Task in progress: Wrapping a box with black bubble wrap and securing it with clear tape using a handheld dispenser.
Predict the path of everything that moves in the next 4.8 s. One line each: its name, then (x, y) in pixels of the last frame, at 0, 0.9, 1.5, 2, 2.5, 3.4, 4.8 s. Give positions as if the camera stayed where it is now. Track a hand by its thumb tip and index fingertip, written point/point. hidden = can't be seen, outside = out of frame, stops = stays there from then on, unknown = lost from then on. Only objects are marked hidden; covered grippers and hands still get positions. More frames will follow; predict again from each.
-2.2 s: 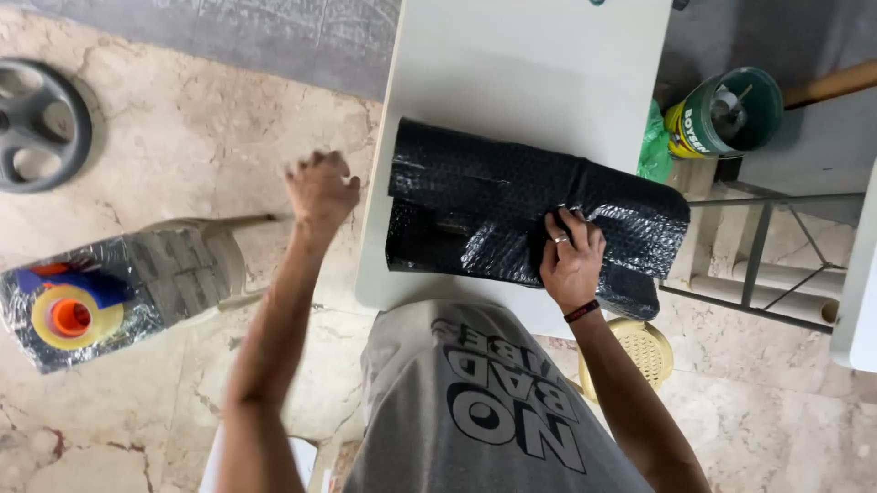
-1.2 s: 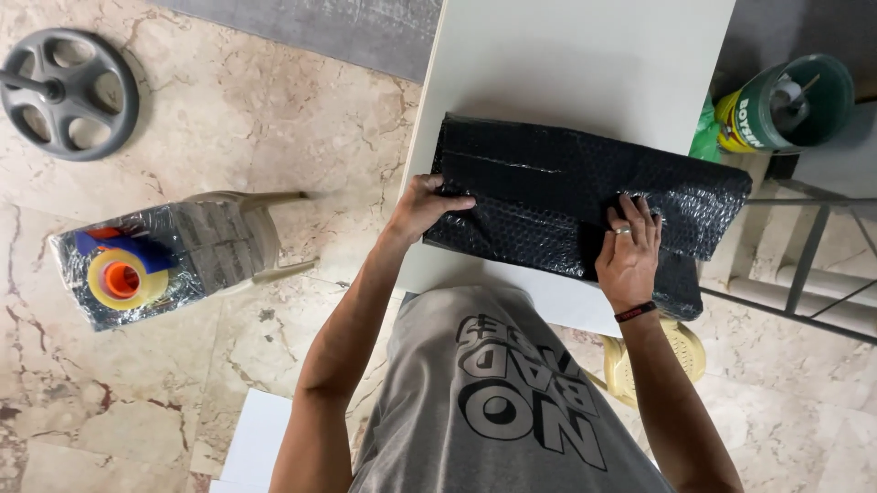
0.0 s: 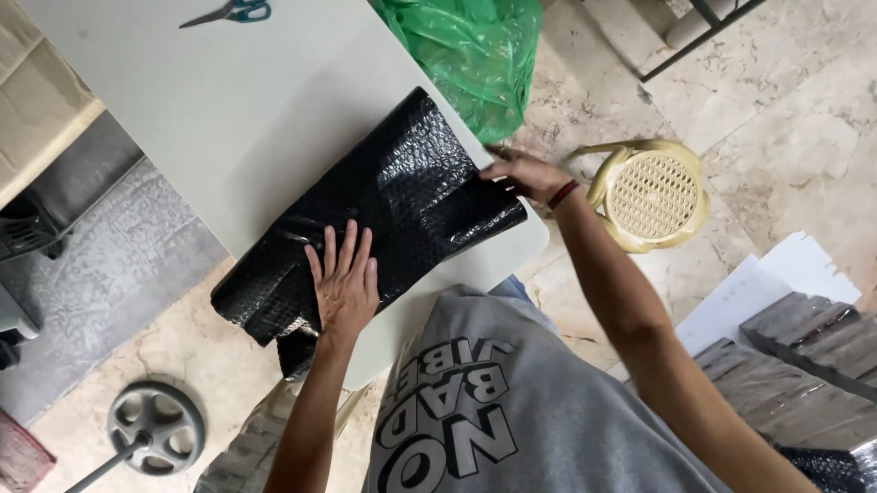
box wrapped in black bubble wrap: (373, 230) (337, 247) (338, 256) (349, 250) (342, 256) (324, 259) (320, 258)
left hand: (372, 261)/(369, 230) (347, 243)/(347, 217) (333, 245)/(331, 234) (341, 248)/(342, 212) (316, 254)/(328, 222) (290, 289)/(281, 280) (164, 316)/(237, 297)
right hand: (482, 171)/(491, 145) (383, 276)/(367, 271) (341, 212)/(340, 202) (310, 189)/(316, 179) (318, 202)/(326, 189) (356, 236)/(344, 231) (347, 250)/(303, 259)

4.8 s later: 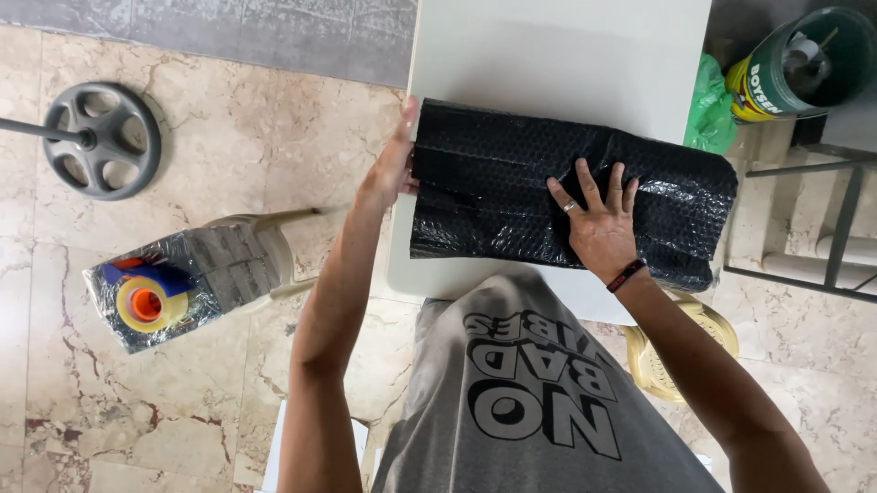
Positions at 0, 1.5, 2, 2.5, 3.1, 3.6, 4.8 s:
box wrapped in black bubble wrap: (565, 194) (591, 195) (592, 202) (578, 198) (579, 199) (576, 199) (571, 202)
left hand: (415, 109)/(431, 146) (592, 229)/(611, 199) (593, 233)/(611, 201) (562, 223)/(601, 192) (569, 193)/(592, 182) (575, 201)/(595, 192) (476, 166)/(430, 147)
right hand: (576, 207)/(547, 181) (733, 228)/(713, 214) (717, 257)/(722, 228) (724, 244)/(773, 222) (567, 249)/(585, 214) (557, 240)/(572, 218) (569, 236)/(567, 207)

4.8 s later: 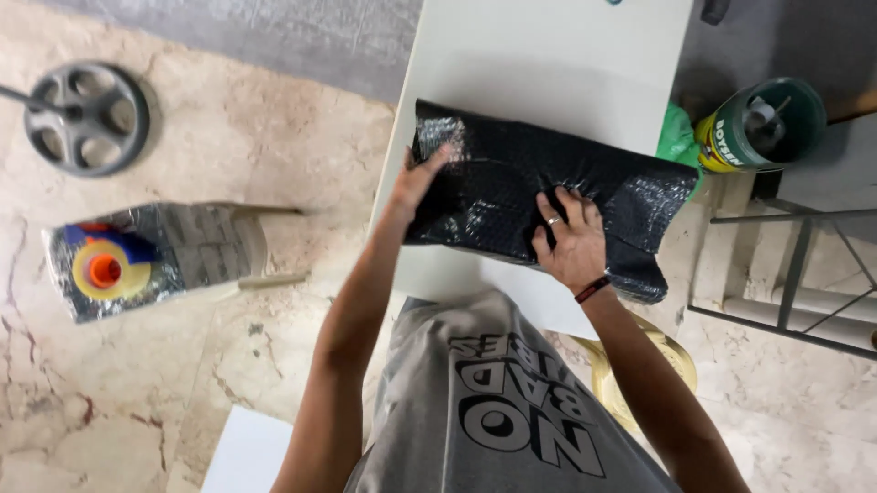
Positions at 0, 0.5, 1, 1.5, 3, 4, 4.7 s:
box wrapped in black bubble wrap: (543, 194) (524, 192) (537, 188) (552, 190) (518, 199) (512, 196) (548, 212)
blue and orange tape dispenser with clear tape: (107, 263) (107, 263) (107, 263) (107, 263) (107, 263) (106, 262) (493, 325)
left hand: (457, 153)/(415, 135) (438, 163)/(428, 159) (521, 222)/(552, 173) (526, 204)/(551, 196) (517, 230)/(526, 211) (146, 268)/(133, 271) (478, 349)/(484, 336)
right hand: (538, 225)/(538, 197) (535, 222)/(533, 193) (540, 218)/(542, 192) (534, 247)/(543, 223) (548, 238)/(544, 208) (525, 213)/(544, 205) (532, 215)/(557, 211)

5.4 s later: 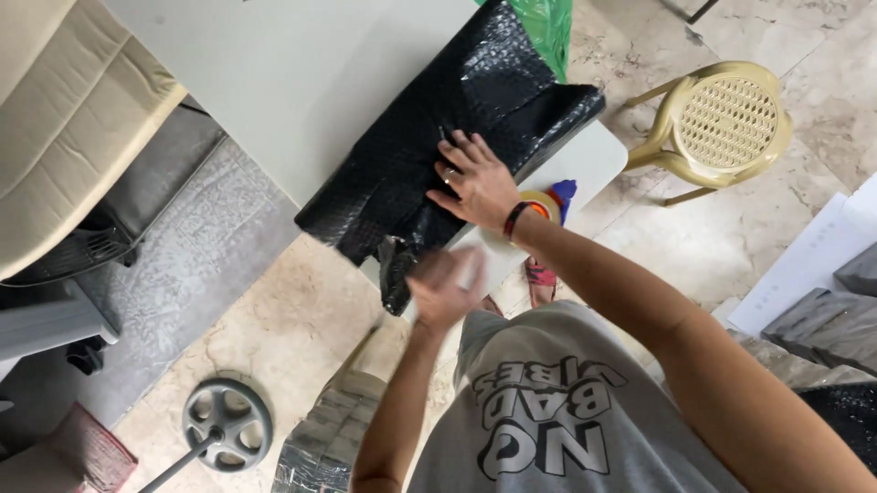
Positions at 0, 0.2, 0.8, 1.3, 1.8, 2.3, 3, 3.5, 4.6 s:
box wrapped in black bubble wrap: (441, 153) (434, 156) (422, 166) (428, 165) (419, 178) (400, 179) (380, 194) (390, 200) (402, 177)
blue and orange tape dispenser with clear tape: (544, 210) (544, 210) (544, 210) (535, 218) (596, 268) (558, 251) (466, 168) (498, 209) (637, 326)
left hand: (489, 252)/(486, 242) (421, 198)/(412, 162) (422, 210)/(427, 182) (439, 218)/(432, 184) (440, 215)/(433, 183) (437, 217)/(429, 185) (430, 219)/(420, 197) (434, 215)/(422, 195) (444, 208)/(432, 195)
right hand: (428, 194)/(435, 167) (426, 191)/(435, 166) (439, 196)/(426, 169) (528, 223)/(568, 223) (588, 267)/(587, 260) (537, 257)/(546, 275) (405, 189)/(411, 149) (447, 233)/(444, 195) (589, 318)/(600, 289)

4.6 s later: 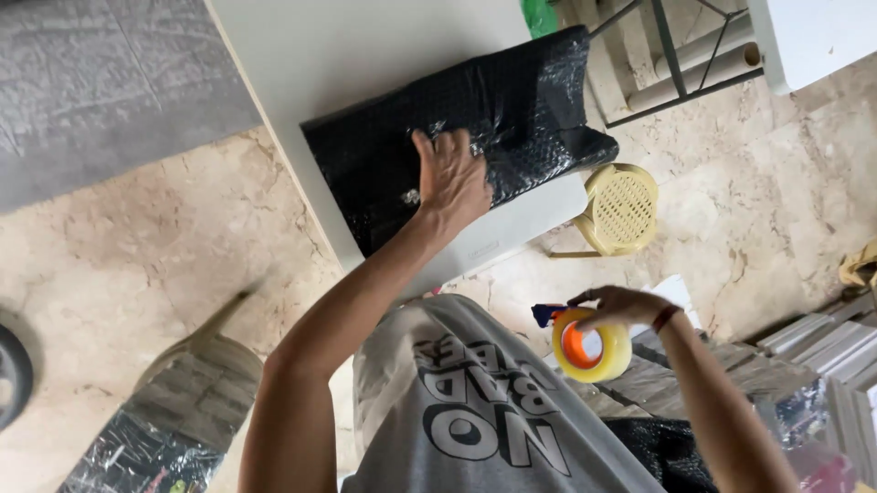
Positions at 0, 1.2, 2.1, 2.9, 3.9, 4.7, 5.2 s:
box wrapped in black bubble wrap: (459, 137) (528, 150) (470, 117) (454, 130) (439, 143) (430, 139) (442, 126)
blue and orange tape dispenser with clear tape: (585, 340) (599, 281) (493, 205) (477, 192) (468, 217) (483, 196) (579, 271)
left hand: (485, 185)/(473, 168) (568, 242)/(548, 231) (449, 139)/(452, 151) (425, 170)/(455, 115) (414, 174)/(444, 142) (444, 182)/(458, 155) (467, 252)/(477, 204)
right hand: (576, 322)/(574, 302) (595, 310)/(616, 271) (491, 222)/(504, 175) (469, 176)/(468, 156) (462, 230)/(476, 186) (441, 188)/(482, 173) (550, 236)/(553, 234)

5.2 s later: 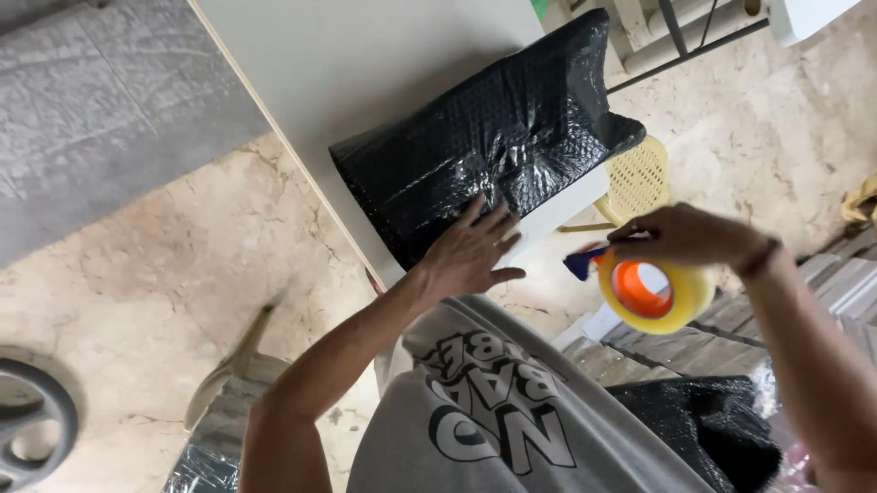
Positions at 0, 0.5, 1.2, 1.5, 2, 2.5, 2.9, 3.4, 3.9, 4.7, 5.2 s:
box wrapped in black bubble wrap: (482, 148) (556, 143) (578, 138) (565, 120) (547, 129) (520, 125) (510, 129) (574, 135) (574, 135) (574, 135) (561, 127)
blue and orange tape dispenser with clear tape: (641, 281) (678, 258) (681, 204) (654, 170) (648, 165) (655, 160) (761, 173) (749, 188) (685, 200) (649, 126) (624, 135)
left hand: (525, 271)/(525, 221) (664, 232)/(645, 222) (620, 133)/(616, 129) (598, 104)/(592, 97) (591, 151)/(608, 106) (585, 153)/(598, 115) (595, 172)/(602, 130) (667, 161)/(657, 156) (632, 200)/(615, 195) (495, 198)/(494, 188) (476, 209)/(448, 207)
right hand: (610, 251)/(607, 244) (671, 292)/(692, 245) (675, 238)/(687, 194) (650, 201)/(657, 157) (645, 193)/(648, 155) (623, 134)/(629, 130) (720, 171)/(723, 188) (761, 217)/(768, 169) (706, 218)/(699, 189) (672, 137)/(646, 112) (648, 147)/(622, 130)

